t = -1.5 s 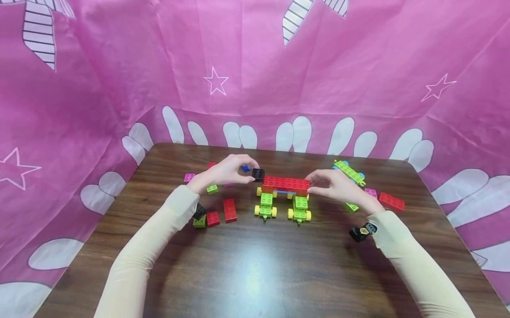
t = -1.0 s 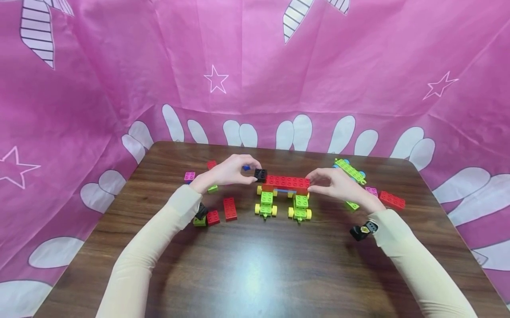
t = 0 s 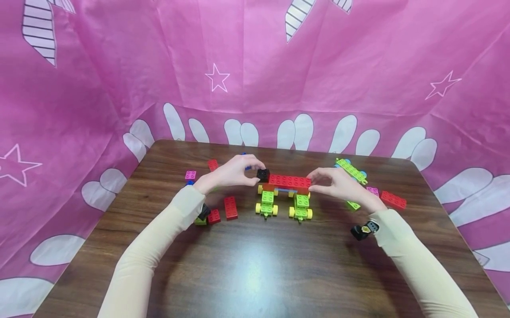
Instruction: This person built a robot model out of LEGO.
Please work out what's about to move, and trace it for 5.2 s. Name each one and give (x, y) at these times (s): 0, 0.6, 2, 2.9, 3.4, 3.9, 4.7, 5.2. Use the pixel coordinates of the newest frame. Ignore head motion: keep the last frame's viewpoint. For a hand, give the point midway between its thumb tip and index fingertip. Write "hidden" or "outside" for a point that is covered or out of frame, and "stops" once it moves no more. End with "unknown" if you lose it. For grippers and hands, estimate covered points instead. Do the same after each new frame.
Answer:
right hand: (315, 187) (315, 187) (314, 186) (314, 185) (314, 186) (316, 186) (358, 182) (370, 194)

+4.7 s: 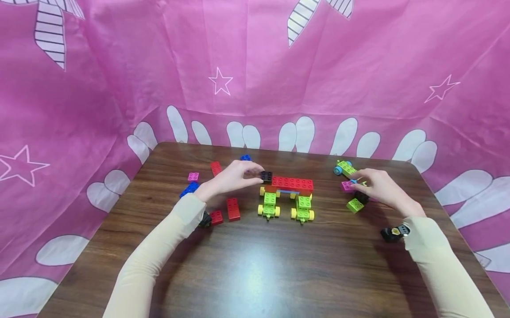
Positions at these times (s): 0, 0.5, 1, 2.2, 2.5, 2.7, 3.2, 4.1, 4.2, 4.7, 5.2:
black square brick: (361, 197) (361, 197) (362, 198) (369, 205) (357, 194) (342, 187) (325, 183) (316, 182) stops
right hand: (358, 184) (371, 195) (373, 200) (379, 207) (367, 197) (352, 189) (334, 185) (324, 183) stops

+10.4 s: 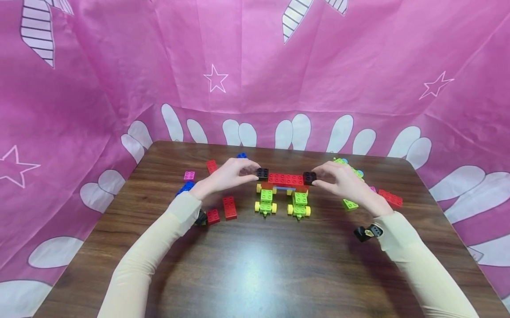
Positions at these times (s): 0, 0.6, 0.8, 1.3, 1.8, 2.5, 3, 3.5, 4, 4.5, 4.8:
lime green square brick: hidden hidden hidden (212, 185) (213, 186) (214, 186) (219, 176) (234, 162) (258, 156) (275, 166) (280, 172)
left hand: (264, 174) (258, 175) (246, 177) (220, 183) (219, 186) (217, 187) (222, 176) (238, 162) (263, 157) (280, 166) (286, 172)

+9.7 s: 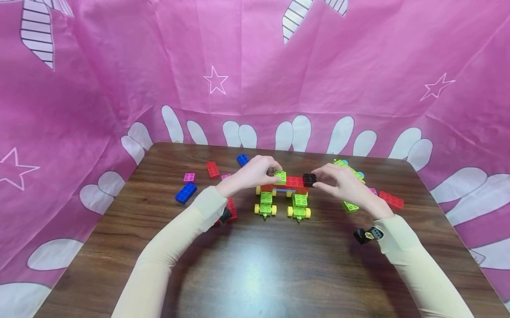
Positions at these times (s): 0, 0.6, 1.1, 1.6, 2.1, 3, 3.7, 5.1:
lime green square brick: (351, 207) (351, 207) (351, 207) (351, 207) (349, 206) (347, 205) (341, 193) (302, 169)
right hand: (320, 181) (320, 181) (320, 181) (337, 186) (356, 204) (355, 207) (349, 195) (309, 170)

